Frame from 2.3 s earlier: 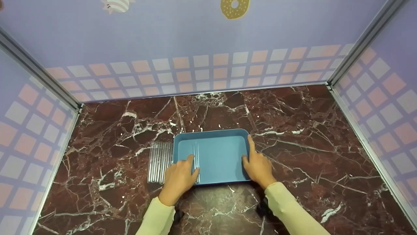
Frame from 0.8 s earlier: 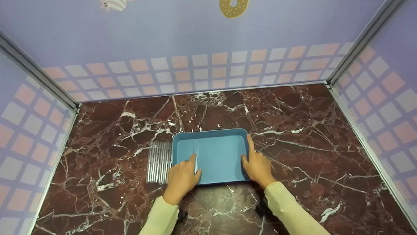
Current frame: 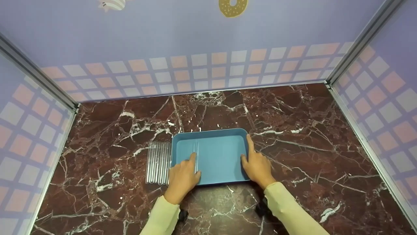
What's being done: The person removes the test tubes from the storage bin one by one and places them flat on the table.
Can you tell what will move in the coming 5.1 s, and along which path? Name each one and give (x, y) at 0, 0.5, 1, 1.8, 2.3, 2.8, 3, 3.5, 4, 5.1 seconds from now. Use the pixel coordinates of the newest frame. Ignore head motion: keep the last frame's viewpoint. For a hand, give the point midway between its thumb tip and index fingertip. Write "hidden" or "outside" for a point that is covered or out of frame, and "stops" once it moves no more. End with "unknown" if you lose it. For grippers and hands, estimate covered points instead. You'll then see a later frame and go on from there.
clear glass test tube: (196, 161) (196, 160) (196, 160) (195, 160) (194, 160) (193, 159) (192, 159) (192, 159) (191, 159) (184, 158)
left hand: (195, 160) (194, 160) (194, 158) (193, 158) (191, 159) (190, 158) (189, 159) (189, 158) (188, 158) (182, 158)

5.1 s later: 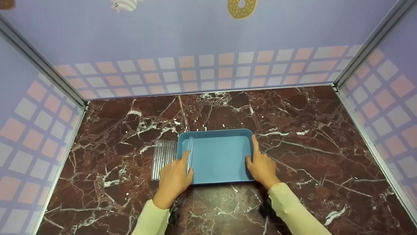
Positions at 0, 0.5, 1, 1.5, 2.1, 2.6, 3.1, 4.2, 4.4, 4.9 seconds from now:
clear glass test tube: (190, 157) (187, 157) (184, 156) (182, 157) (179, 157) (177, 157) (174, 157) (170, 160) (167, 160) (161, 159)
left hand: (188, 156) (185, 157) (183, 157) (180, 157) (178, 157) (175, 158) (173, 159) (170, 160) (167, 161) (160, 159)

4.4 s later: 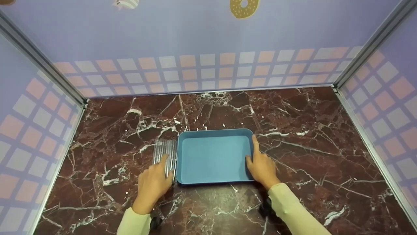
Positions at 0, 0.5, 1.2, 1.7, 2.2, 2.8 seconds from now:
clear glass test tube: (167, 159) (161, 158) (153, 158) (149, 159) stops
left hand: (167, 160) (160, 158) (152, 157) (147, 156) stops

